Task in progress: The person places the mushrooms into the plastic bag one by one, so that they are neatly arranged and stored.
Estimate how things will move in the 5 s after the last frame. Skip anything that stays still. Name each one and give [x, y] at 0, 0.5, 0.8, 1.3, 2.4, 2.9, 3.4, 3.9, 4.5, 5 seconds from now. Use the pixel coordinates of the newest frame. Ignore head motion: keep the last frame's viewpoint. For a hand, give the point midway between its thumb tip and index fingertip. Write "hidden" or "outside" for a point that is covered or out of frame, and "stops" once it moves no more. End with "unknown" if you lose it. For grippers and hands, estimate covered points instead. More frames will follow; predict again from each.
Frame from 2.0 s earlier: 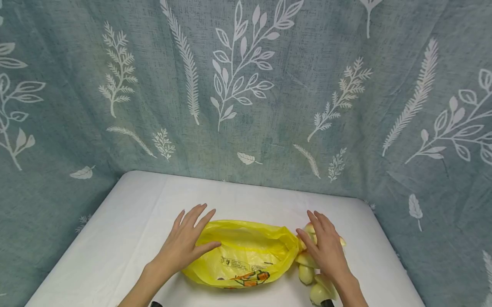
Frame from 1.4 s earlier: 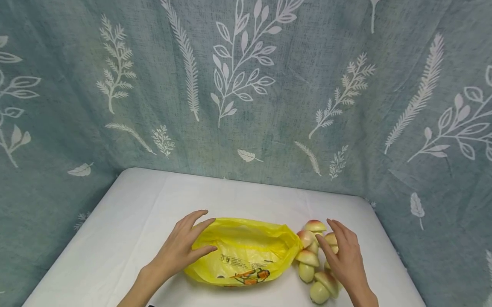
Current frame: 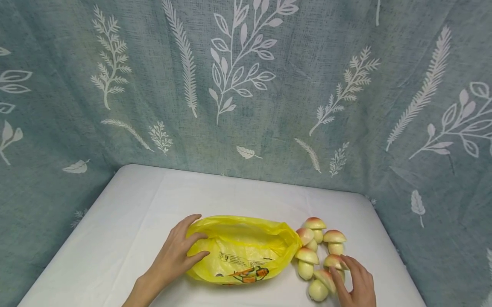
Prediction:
cream mushroom with red-tipped cap: [321, 286] [321, 286] [321, 286] [321, 286] [321, 286] [321, 286] [324, 285] [326, 286] [327, 285] [325, 273]
right hand: [339, 258] [339, 269] [336, 273] [335, 277] unknown

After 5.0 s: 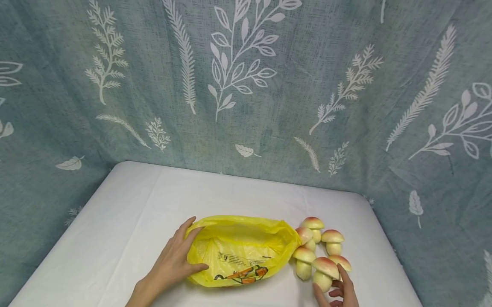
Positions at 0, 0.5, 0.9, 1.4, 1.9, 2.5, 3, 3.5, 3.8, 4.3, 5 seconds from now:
cream mushroom with red-tipped cap: [324, 273] [307, 256] [287, 243] [267, 239] [267, 243] [268, 244] stops
right hand: [330, 269] [311, 252] [292, 240] [274, 237] [274, 241] [274, 242] [275, 244] [276, 243] [279, 242] [304, 241] [318, 255]

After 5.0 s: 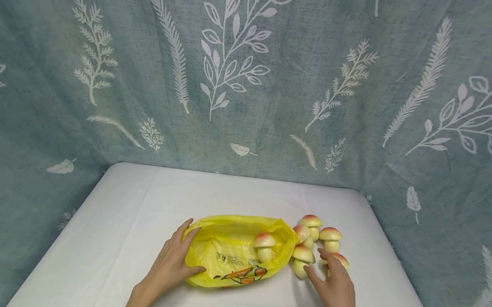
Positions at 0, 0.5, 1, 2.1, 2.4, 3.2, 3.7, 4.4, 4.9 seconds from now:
cream mushroom with red-tipped cap: [302, 261] [302, 261] [302, 261] [305, 258] [304, 252] [277, 241] [253, 243] [244, 245] [241, 244]
right hand: [315, 254] [309, 256] [308, 256] [312, 254] [312, 249] [286, 239] [262, 240] [253, 241] [250, 240]

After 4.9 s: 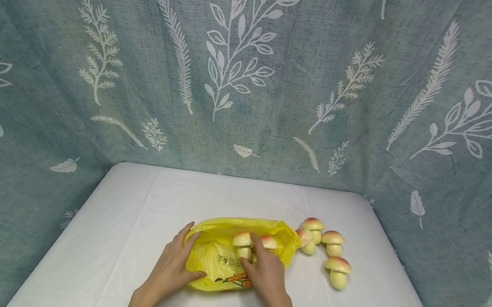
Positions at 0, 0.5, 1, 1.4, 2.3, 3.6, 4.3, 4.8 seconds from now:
right hand: [252, 242] [254, 245] [257, 245] [259, 245] [277, 242] [343, 266] [345, 266] [348, 258]

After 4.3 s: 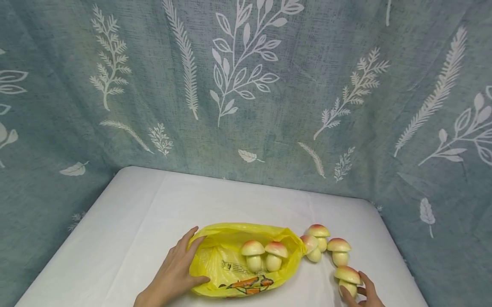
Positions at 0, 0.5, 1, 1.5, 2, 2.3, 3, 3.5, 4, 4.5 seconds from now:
cream mushroom with red-tipped cap: [347, 281] [349, 274] [324, 257] [281, 252] [248, 254] [237, 258] [232, 262] [231, 263] [231, 264] [236, 268]
right hand: [351, 274] [355, 267] [331, 253] [287, 247] [254, 248] [243, 252] [238, 256] [239, 258] [240, 259] [244, 262]

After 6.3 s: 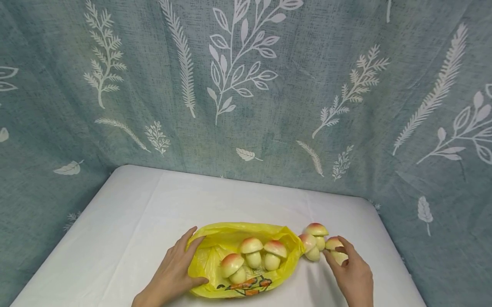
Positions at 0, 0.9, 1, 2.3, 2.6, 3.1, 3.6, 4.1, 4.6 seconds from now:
cream mushroom with red-tipped cap: [335, 250] [335, 250] [337, 251] [342, 246] [329, 242] [288, 240] [238, 251] [214, 259] [209, 261]
right hand: [334, 241] [342, 247] [343, 248] [349, 246] [336, 240] [296, 239] [247, 248] [222, 254] [218, 256]

